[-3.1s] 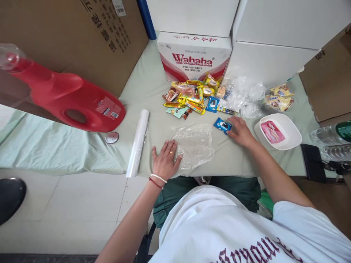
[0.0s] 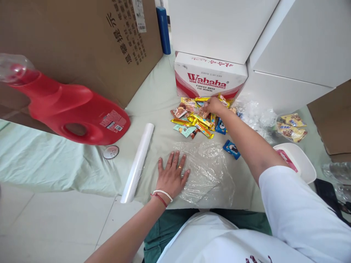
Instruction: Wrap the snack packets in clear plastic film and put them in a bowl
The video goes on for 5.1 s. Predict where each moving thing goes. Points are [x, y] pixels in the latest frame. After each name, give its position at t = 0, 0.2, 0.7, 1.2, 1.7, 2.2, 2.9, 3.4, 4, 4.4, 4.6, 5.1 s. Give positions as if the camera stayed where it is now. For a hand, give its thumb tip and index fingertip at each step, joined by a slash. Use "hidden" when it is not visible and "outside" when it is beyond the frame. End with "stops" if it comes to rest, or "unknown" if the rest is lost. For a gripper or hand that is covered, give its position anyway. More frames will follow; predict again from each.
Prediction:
clear plastic film sheet: [207, 174] [207, 174] [207, 174] [202, 176] [207, 173] [200, 179] [216, 177] [206, 178] [209, 170] [197, 175] [198, 176] [203, 176]
small pink snack packet: [203, 111] [224, 105] [199, 164] [199, 165] [199, 165] [199, 164] hidden hidden hidden hidden hidden [210, 168]
left hand: [188, 171]/[186, 156] [189, 171]/[186, 156] [188, 170]/[187, 156] [173, 173]/[169, 175] [198, 183]/[191, 175] [183, 192]/[174, 197] [216, 198]/[220, 195] [185, 155]/[185, 156] [187, 175]/[199, 158] [165, 198]/[172, 198] [180, 183]/[175, 185] [185, 175]/[182, 159]
right hand: [200, 109]/[204, 107] [221, 98]/[224, 97] [210, 171]/[203, 173] [201, 170]/[194, 163] [202, 170]/[196, 164] [201, 170]/[196, 162] [197, 168]/[189, 155] [200, 168]/[189, 158] [197, 175]/[190, 171] [201, 171]/[191, 163] [200, 171]/[192, 163] [212, 172]/[206, 162]

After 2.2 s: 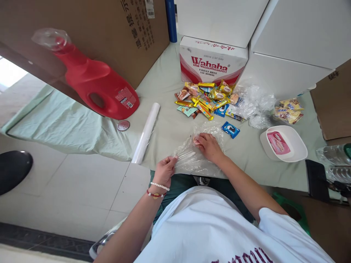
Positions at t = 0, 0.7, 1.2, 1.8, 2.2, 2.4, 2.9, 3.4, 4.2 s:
clear plastic film sheet: [197, 152] [211, 149] [203, 152] [205, 143] [195, 149] [196, 149] [201, 150] stops
small pink snack packet: [197, 141] hidden hidden hidden hidden hidden [207, 144] [193, 143] [197, 144]
left hand: [181, 155]/[174, 162] [208, 159]/[212, 158] [185, 131]/[185, 132] [186, 144]/[197, 131] [167, 163]/[172, 165] [179, 150]/[176, 154] [185, 148]/[183, 135] [182, 146]/[180, 132] [182, 146]/[180, 132]
right hand: [199, 145]/[195, 139] [196, 143]/[189, 132] [198, 142]/[189, 134] [195, 147]/[189, 145] [199, 146]/[190, 139] [198, 145]/[191, 139] [208, 147]/[204, 139] [194, 147]/[190, 141] unknown

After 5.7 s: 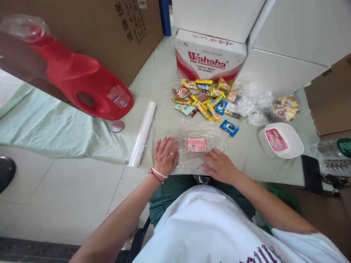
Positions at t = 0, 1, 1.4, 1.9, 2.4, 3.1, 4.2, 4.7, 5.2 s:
clear plastic film sheet: [199, 150] [198, 144] [196, 143] [201, 144] [200, 144] [198, 142] [197, 141] stops
left hand: [176, 151]/[179, 142] [174, 168]/[187, 154] [175, 146]/[179, 147] [178, 148]/[179, 150] [177, 145]/[181, 145] [178, 134]/[175, 143] [178, 138]/[180, 136] [194, 147]/[196, 140] [196, 146]/[197, 142]
right hand: [201, 167]/[199, 159] [207, 148]/[207, 151] [208, 144]/[209, 146] [199, 135]/[187, 127] [194, 135]/[194, 135] [198, 142]/[197, 140] [198, 140]/[196, 139] [215, 134]/[212, 135] [197, 126]/[196, 125]

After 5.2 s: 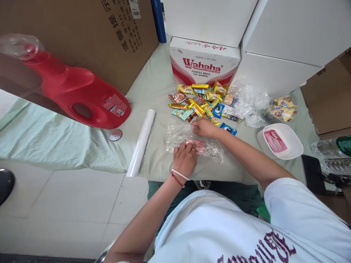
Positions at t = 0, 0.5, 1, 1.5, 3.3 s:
clear plastic film sheet: [195, 143] [192, 146] [195, 148] [200, 150] hidden
left hand: [195, 151]/[196, 146] [185, 155]/[188, 154] unknown
right hand: [195, 130]/[194, 129] [195, 156]/[185, 150] [193, 156]/[185, 156] [216, 149]/[217, 144] unknown

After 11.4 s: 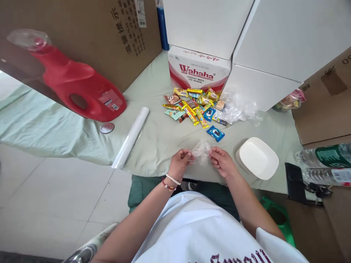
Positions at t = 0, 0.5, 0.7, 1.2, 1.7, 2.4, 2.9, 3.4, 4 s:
white plastic bowl: [257, 159] [256, 158] [259, 156] [257, 138] stops
crumpled clear plastic film sheet: [201, 152] [186, 152] [184, 153] [193, 156] [189, 156] [199, 162] [199, 158] [200, 165] [191, 156]
left hand: [194, 152]/[191, 155] [176, 149]/[171, 152] [175, 151]/[169, 153] [179, 151]/[176, 153] [189, 156]/[179, 145] [192, 159]/[184, 148] [185, 147]/[183, 156] [189, 164]/[186, 158] [169, 146]/[172, 142]
right hand: [207, 152]/[211, 154] [240, 159]/[244, 154] [251, 166]/[253, 163] [206, 153]/[206, 143] [200, 157]/[199, 154] [216, 165]/[211, 160] [215, 165]/[214, 160] [209, 146]/[210, 150] [205, 141]/[206, 144]

